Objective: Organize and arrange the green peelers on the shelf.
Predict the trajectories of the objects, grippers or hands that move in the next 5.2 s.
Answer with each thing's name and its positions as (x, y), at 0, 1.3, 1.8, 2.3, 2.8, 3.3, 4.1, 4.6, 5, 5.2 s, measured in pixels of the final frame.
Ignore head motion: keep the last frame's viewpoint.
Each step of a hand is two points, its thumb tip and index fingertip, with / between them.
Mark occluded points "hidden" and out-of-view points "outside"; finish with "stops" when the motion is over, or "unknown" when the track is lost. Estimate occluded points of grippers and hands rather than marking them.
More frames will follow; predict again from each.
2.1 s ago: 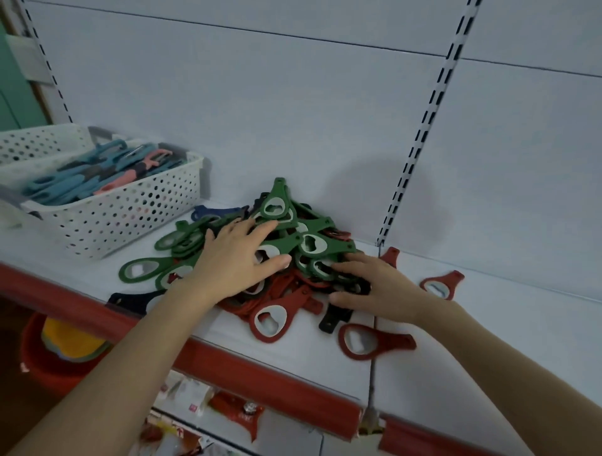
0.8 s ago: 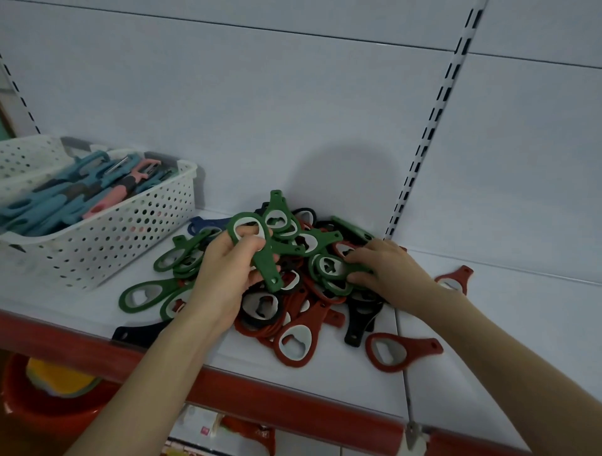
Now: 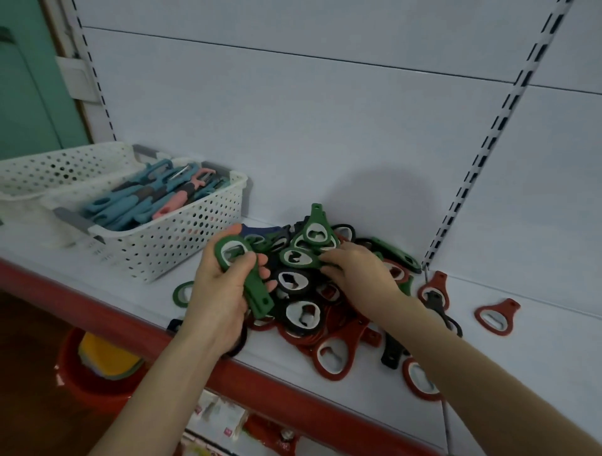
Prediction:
stack of green bottle openers: (246, 275) (300, 249) (282, 254) (289, 261) (322, 260) (295, 256) (325, 240) (300, 246) (294, 247) (301, 243)
left hand: (255, 250)/(249, 224) (305, 212)/(321, 212) (289, 250)/(299, 225) (299, 234)/(301, 212) (326, 247)/(328, 225) (307, 254)/(302, 217) (339, 223)/(327, 193) (308, 225)/(299, 208) (299, 225)/(293, 205) (307, 222)/(299, 194)
right hand: (320, 262)/(317, 253) (344, 237)/(338, 231) (302, 215)/(320, 217) (335, 226)/(324, 222) (364, 251)/(358, 233) (361, 239)/(361, 247) (324, 265)/(324, 256) (336, 254)/(334, 248) (308, 245)/(308, 248) (313, 235)/(311, 238)

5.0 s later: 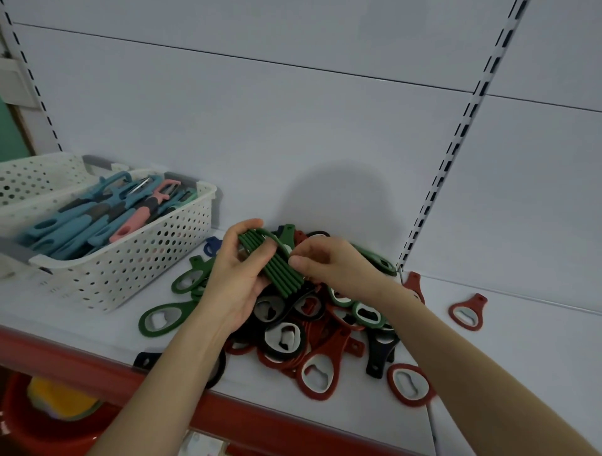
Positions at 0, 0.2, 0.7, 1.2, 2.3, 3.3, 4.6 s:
stack of green bottle openers: (272, 262) (279, 258) (273, 264) (298, 262) outside outside outside
left hand: (276, 240)/(269, 219) (285, 237)/(274, 207) (277, 243)/(272, 218) (307, 249)/(294, 216) outside outside outside
right hand: (287, 259)/(286, 263) (292, 249)/(289, 253) (321, 265)/(336, 262) (334, 241)/(327, 250) outside outside outside

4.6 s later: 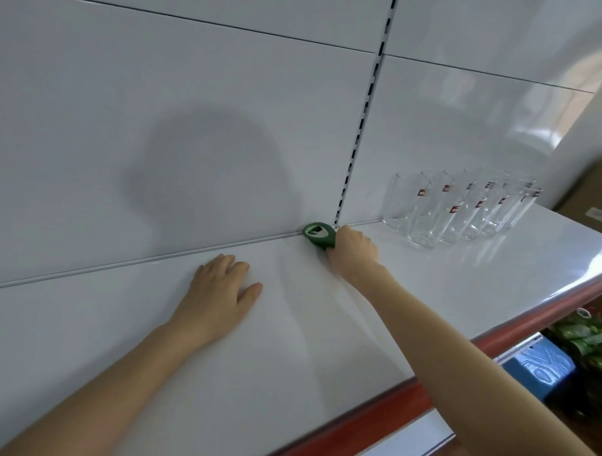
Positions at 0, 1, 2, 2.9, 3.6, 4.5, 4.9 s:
stack of green bottle openers: (322, 235) (325, 231) (326, 233) (324, 231) (339, 225) stops
left hand: (257, 285)/(247, 265) (259, 287)/(246, 264) (258, 286)/(245, 264) (259, 288)/(247, 262) (208, 294)/(195, 291) unknown
right hand: (332, 244)/(340, 240) (342, 249)/(331, 239) (339, 231)/(340, 232) (342, 244)/(341, 229) (259, 230)/(260, 204) unknown

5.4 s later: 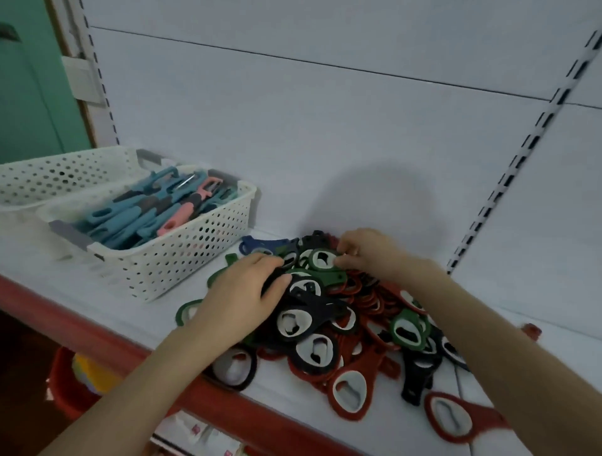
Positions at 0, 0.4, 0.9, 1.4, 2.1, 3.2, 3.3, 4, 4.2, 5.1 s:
stack of green bottle openers: hidden (308, 247) (310, 250) (361, 273) (367, 284) (364, 280) (362, 279) (380, 304) (361, 302) (145, 323)
left hand: (293, 275)/(283, 266) (311, 228)/(318, 235) (340, 223)/(325, 223) (371, 248)/(377, 232) (382, 265)/(388, 236) (379, 267)/(387, 236) (374, 266)/(384, 235) (403, 259)/(409, 255) (391, 272)/(392, 253) (157, 272)/(158, 259)
right hand: (330, 258)/(336, 251) (326, 247)/(323, 251) (363, 270)/(365, 264) (423, 314)/(422, 309) (399, 317)/(424, 302) (417, 284)/(420, 275) (421, 278)/(423, 279) (397, 270)/(394, 267) (364, 262)/(377, 253) (246, 298)/(250, 286)

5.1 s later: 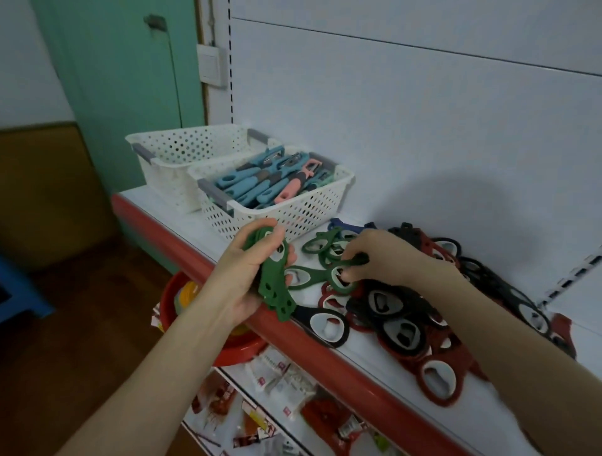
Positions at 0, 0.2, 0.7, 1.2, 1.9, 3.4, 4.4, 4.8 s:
stack of green bottle openers: (272, 273) (287, 265) (345, 240) (373, 240) (445, 255) hidden outside outside
left hand: (288, 231)/(285, 222) (308, 230)/(300, 217) (357, 221)/(348, 194) (391, 207)/(382, 191) (466, 243)/(471, 212) unknown
right hand: (338, 273)/(341, 263) (364, 218)/(366, 223) (359, 217)/(364, 255) (373, 254)/(368, 261) (427, 277)/(418, 272) unknown

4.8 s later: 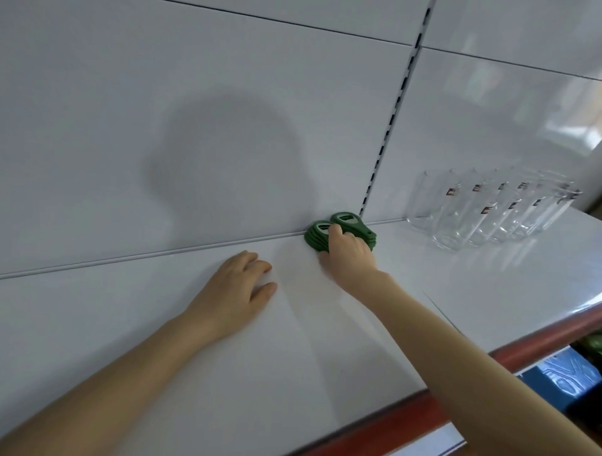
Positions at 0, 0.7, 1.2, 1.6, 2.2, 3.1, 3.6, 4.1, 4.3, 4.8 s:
left hand: (273, 285)/(272, 259) (279, 284)/(273, 258) (274, 286)/(274, 256) (279, 284)/(274, 257) (279, 288)/(274, 257) outside unknown
right hand: (329, 249)/(332, 240) (323, 244)/(323, 230) (323, 248)/(323, 231) (327, 245)/(325, 233) (332, 242)/(335, 253) outside unknown

